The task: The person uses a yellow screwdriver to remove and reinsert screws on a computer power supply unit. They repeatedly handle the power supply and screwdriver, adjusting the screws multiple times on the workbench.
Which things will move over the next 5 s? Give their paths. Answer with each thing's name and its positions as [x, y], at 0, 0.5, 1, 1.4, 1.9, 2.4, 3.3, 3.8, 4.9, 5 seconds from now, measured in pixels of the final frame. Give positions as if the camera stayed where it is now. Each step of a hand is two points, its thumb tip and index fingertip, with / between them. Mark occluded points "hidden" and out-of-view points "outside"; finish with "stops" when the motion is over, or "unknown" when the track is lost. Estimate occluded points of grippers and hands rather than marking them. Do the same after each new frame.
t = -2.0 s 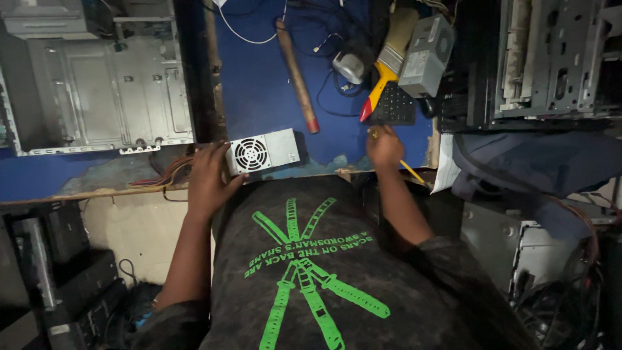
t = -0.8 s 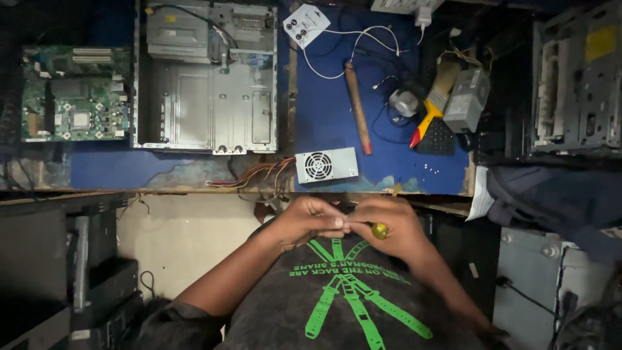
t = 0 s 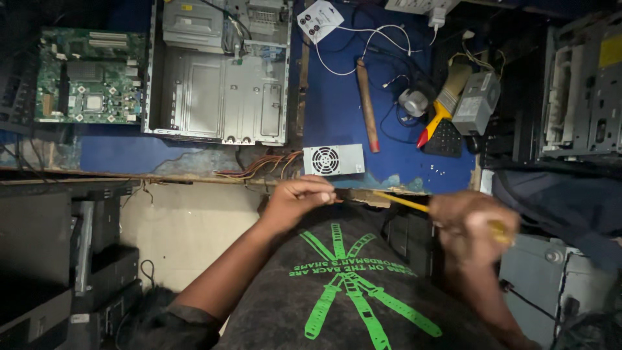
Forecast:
yellow screwdriver: [426, 209] [447, 214] [446, 212] [444, 210] [384, 184] [344, 144] [349, 145] [331, 156] [340, 161] [340, 162]
silver power supply with fan grille and colored wires: [333, 160] [333, 160] [333, 160] [333, 160] [333, 160] [333, 160] [333, 160] [357, 150] [334, 148] [330, 148]
left hand: [325, 197]/[331, 190] [315, 186]/[318, 178] [320, 186]/[322, 179] [317, 190]/[318, 181] [317, 201]/[325, 188] [306, 178]/[311, 172] [305, 176]/[311, 171] [313, 183]/[317, 169] [321, 174]/[318, 171] [319, 174]/[321, 169]
right hand: [478, 220]/[469, 226] [600, 232]/[548, 249] [592, 224]/[544, 243] [584, 214]/[535, 238] [429, 151]/[415, 180] [317, 127]/[334, 152] [326, 129]/[334, 154] [334, 161]/[320, 155] [316, 156]/[342, 157] [317, 162]/[338, 153]

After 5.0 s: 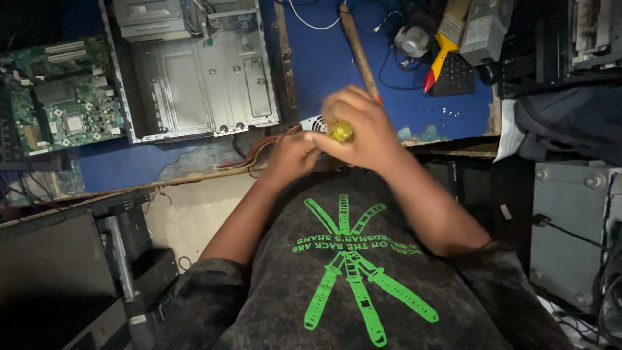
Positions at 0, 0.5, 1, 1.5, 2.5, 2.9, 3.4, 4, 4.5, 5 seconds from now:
yellow screwdriver: [340, 131] [331, 146] [329, 136] [353, 131] hidden hidden hidden hidden hidden [328, 157]
silver power supply with fan grille and colored wires: [319, 125] [332, 123] [343, 110] [328, 117] [368, 142] [374, 141] [382, 139] [394, 136] [380, 111] [355, 118]
left hand: [322, 146]/[324, 140] [310, 147]/[317, 114] [315, 152]/[314, 120] [309, 158]/[306, 121] [290, 144]/[293, 115] unknown
right hand: [315, 137]/[336, 121] [323, 155]/[332, 138] [303, 143]/[296, 141] [355, 120]/[324, 113] unknown

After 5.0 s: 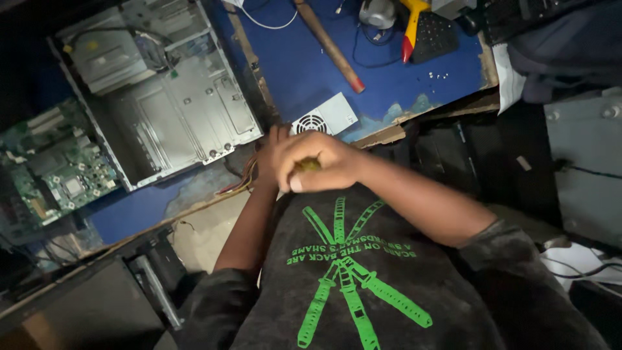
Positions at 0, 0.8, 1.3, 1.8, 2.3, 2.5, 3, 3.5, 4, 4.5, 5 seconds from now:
yellow screwdriver: [308, 165] hidden hidden hidden hidden hidden hidden hidden [311, 142] [300, 158] [290, 172]
left hand: [298, 149]/[293, 128] [304, 153]/[293, 125] [308, 154]/[293, 123] [303, 150]/[292, 123] [308, 153]/[293, 123] [310, 157]/[297, 124] [307, 156]/[292, 128] [312, 151]/[295, 117] [312, 157]/[292, 127] [298, 145]/[288, 127] [302, 150]/[291, 131]
right hand: [293, 187]/[294, 191] [291, 150]/[306, 166] [294, 145]/[311, 165] [297, 198]/[323, 197] [296, 140]/[306, 164] [293, 164]/[301, 179] [288, 137]/[310, 160] [292, 115]/[278, 117] [305, 152]/[293, 137] [293, 181]/[315, 183] [285, 161]/[297, 172]

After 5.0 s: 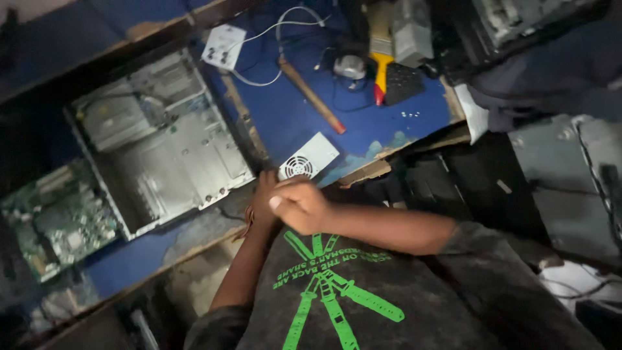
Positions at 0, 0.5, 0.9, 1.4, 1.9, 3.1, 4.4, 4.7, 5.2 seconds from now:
yellow screwdriver: [279, 209] [271, 223] [294, 204] [298, 200] [291, 219] hidden hidden [295, 190] [363, 171]
left hand: [293, 189]/[283, 172] [282, 195]/[269, 173] [296, 199]/[275, 170] [293, 196]/[273, 170] [289, 190]/[274, 168] [306, 192]/[282, 162] [307, 189]/[284, 162] [307, 190]/[284, 163] [329, 205]/[320, 175]
right hand: [274, 199]/[286, 209] [257, 238]/[272, 230] [260, 276]/[273, 264] [264, 264]/[281, 250] [273, 215]/[284, 220] [305, 180]/[305, 204] [298, 171]/[317, 195] [318, 171]/[327, 195] [432, 117]/[425, 152]

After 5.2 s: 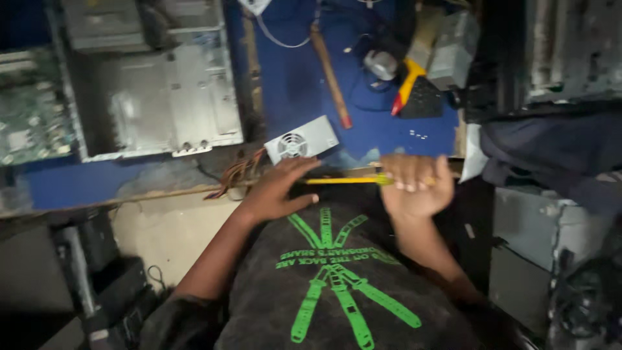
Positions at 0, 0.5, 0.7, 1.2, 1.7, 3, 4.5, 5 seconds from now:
yellow screwdriver: [358, 180] [305, 145] [288, 143] [266, 154] [284, 143] [255, 159] [344, 189] [331, 195]
left hand: [310, 197]/[312, 165] [298, 173]/[293, 171] [287, 173]/[285, 170] [261, 185]/[254, 188] [282, 170]/[281, 169] [257, 188]/[256, 185] [297, 210]/[305, 203] [294, 209]/[296, 203]
right hand: [445, 154]/[424, 185] [389, 154]/[390, 154] [409, 152]/[410, 150] [420, 139]/[420, 138] [426, 140]/[427, 133] [318, 83]/[317, 83] [311, 214]/[315, 207] [339, 214]/[348, 188]

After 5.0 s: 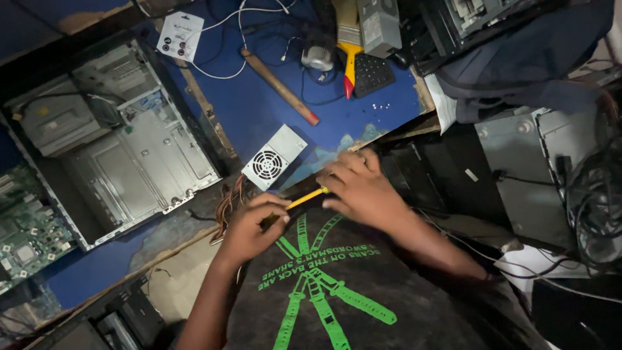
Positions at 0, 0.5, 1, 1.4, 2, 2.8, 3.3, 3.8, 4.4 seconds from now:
yellow screwdriver: [313, 194] [320, 188] [314, 189] [312, 187] [328, 185] [365, 157] [361, 158] [357, 157] [313, 166]
left hand: [286, 220]/[286, 214] [199, 205]/[199, 197] [211, 199]/[216, 195] [222, 198]/[227, 193] [239, 190]/[245, 185] [300, 163]/[304, 158] [304, 167]/[307, 163] [303, 166]/[306, 162] [298, 167]/[301, 164]
right hand: [325, 208]/[322, 181] [355, 194]/[357, 178] [353, 192]/[350, 179] [353, 188]/[350, 179] [368, 189]/[364, 183] [404, 164]/[398, 150] [395, 166]/[389, 152] [390, 165]/[384, 151] [349, 180]/[335, 171]

